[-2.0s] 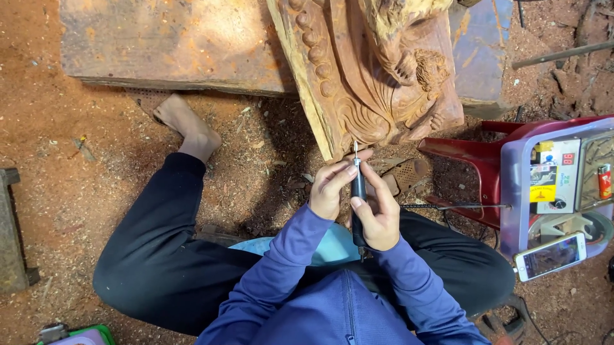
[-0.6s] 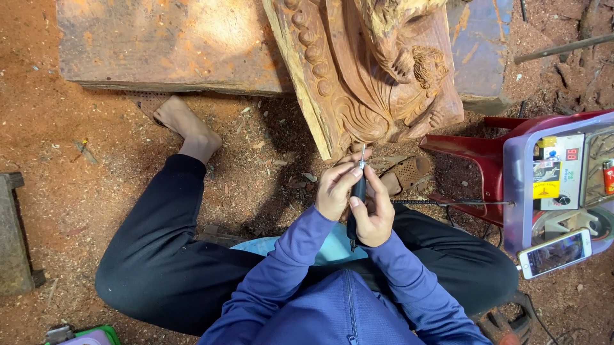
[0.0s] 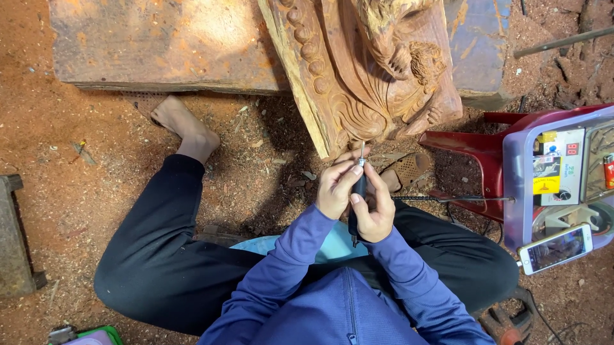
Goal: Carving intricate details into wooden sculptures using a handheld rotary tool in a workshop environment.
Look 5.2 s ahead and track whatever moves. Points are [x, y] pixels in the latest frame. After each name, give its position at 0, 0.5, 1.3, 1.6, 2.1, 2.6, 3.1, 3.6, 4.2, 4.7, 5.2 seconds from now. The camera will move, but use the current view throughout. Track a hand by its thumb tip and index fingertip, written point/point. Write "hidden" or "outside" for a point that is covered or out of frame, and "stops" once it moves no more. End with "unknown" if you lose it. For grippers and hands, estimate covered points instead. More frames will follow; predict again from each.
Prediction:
black handheld rotary tool: [358, 190] [359, 187] [369, 186] [365, 186] [375, 185] [368, 181] [368, 180] [369, 180] [369, 178] [369, 178] [381, 187]
left hand: [362, 168]/[369, 167] [360, 167]/[369, 167] [370, 169]/[376, 166] [364, 171]/[371, 166] [368, 168]/[375, 160] [360, 160]/[370, 153] [361, 158]/[369, 151] [361, 158]/[368, 150] [361, 158]/[369, 151] [361, 158]/[369, 149] [370, 169]/[377, 158]
right hand: [359, 193]/[371, 164] [357, 190]/[366, 162] [367, 191]/[379, 164] [362, 193]/[368, 167] [372, 193]/[372, 166] [367, 189]/[365, 160] [367, 189]/[365, 161] [367, 189]/[366, 161] [367, 187]/[366, 160] [368, 186]/[366, 160] [377, 194]/[376, 170]

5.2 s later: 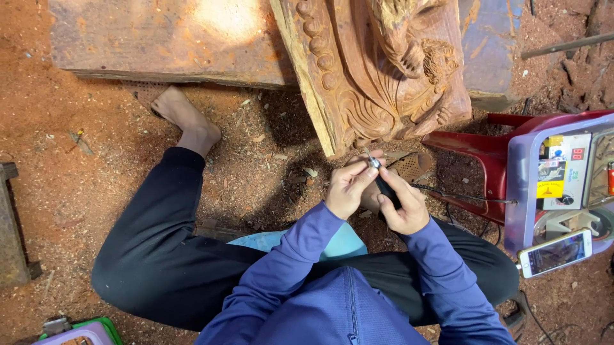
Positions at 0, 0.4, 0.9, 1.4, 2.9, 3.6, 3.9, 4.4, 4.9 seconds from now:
black handheld rotary tool: [386, 187] [383, 177] [382, 175] [382, 174] [380, 184] [370, 178] [369, 178] [370, 179] [367, 182]
left hand: [376, 168]/[383, 157] [371, 160]/[380, 150] [371, 156]/[378, 146] [372, 157]/[379, 148] [375, 169]/[381, 157] [364, 160]/[371, 150] [364, 160]/[370, 150] [365, 160]/[371, 150] [366, 165]/[371, 154]
right hand: [381, 194]/[382, 169] [382, 185]/[379, 162] [382, 183]/[379, 160] [383, 182]/[380, 160] [377, 193]/[383, 169] [364, 183]/[372, 161] [364, 183]/[372, 160] [364, 184]/[374, 161] [362, 189]/[373, 165]

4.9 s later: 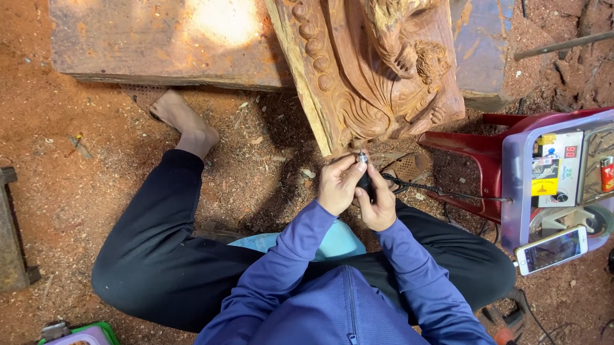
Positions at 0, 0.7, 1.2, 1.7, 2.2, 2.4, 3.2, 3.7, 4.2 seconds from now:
black handheld rotary tool: [366, 181] [360, 193] [357, 187] [356, 186] [354, 186] [354, 187] [352, 187] stops
left hand: [364, 164]/[369, 154] [365, 173]/[369, 167] [358, 162]/[365, 159] [358, 160]/[365, 157] [359, 160]/[366, 161] [360, 161]/[366, 164] stops
right hand: [361, 188]/[371, 164] [356, 202]/[370, 170] [353, 203]/[364, 165] [351, 201]/[363, 167] [349, 201]/[362, 168] [347, 201]/[361, 168] [346, 196]/[361, 163] stops

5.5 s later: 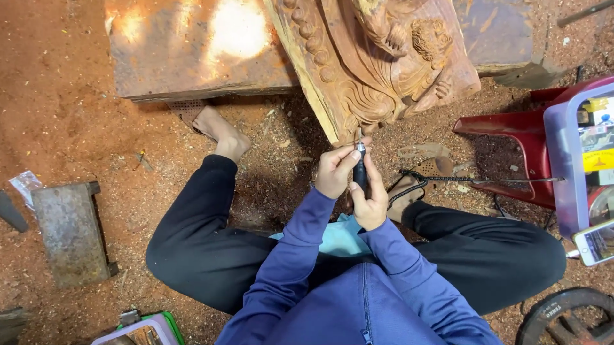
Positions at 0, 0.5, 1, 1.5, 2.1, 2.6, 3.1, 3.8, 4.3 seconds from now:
black handheld rotary tool: [360, 173] [358, 170] [357, 171] [359, 177] [384, 190] [391, 185] [496, 178] [603, 181] outside
carved wooden sculpture: [369, 38] [369, 38] [369, 38] [369, 38] [369, 38] [369, 38] [369, 38] [369, 38] [362, 16]
left hand: [362, 151]/[370, 144] [360, 148]/[369, 143] [357, 148]/[368, 144] [361, 155]/[370, 151] [381, 171]/[390, 165] [388, 166]/[396, 158] [439, 256]/[445, 259] [404, 221]/[393, 212] [364, 121]/[363, 119]
right hand: [359, 178]/[375, 148] [355, 176]/[370, 146] [352, 179]/[366, 148] [354, 186]/[368, 156] [378, 200]/[388, 172] [386, 196]/[397, 167] [477, 195]/[492, 166] [561, 190]/[594, 157] outside

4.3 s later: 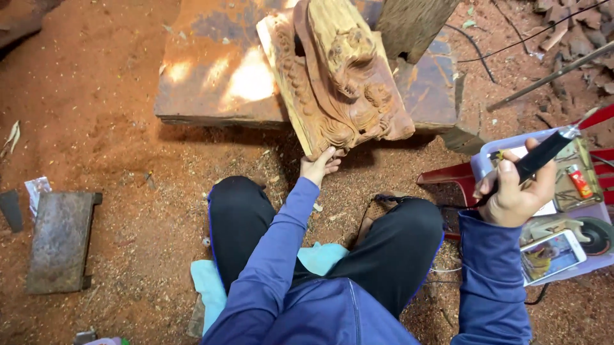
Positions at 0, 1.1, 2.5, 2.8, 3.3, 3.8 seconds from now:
black handheld rotary tool: [533, 161] [453, 159] [416, 202] [411, 204] [383, 215] [331, 235]
carved wooden sculpture: [333, 79] [318, 100] [304, 111] [307, 112] stops
left hand: [334, 148]/[334, 150] [300, 182]/[307, 184] [290, 194]/[284, 206] [293, 199]/[290, 204] [293, 210]/[286, 223] [320, 225]/[337, 211]
right hand: [507, 161]/[528, 146] [434, 166]/[443, 156] [403, 219]/[409, 189] [400, 222]/[408, 201] [375, 236]/[398, 195] [332, 258]/[335, 221]

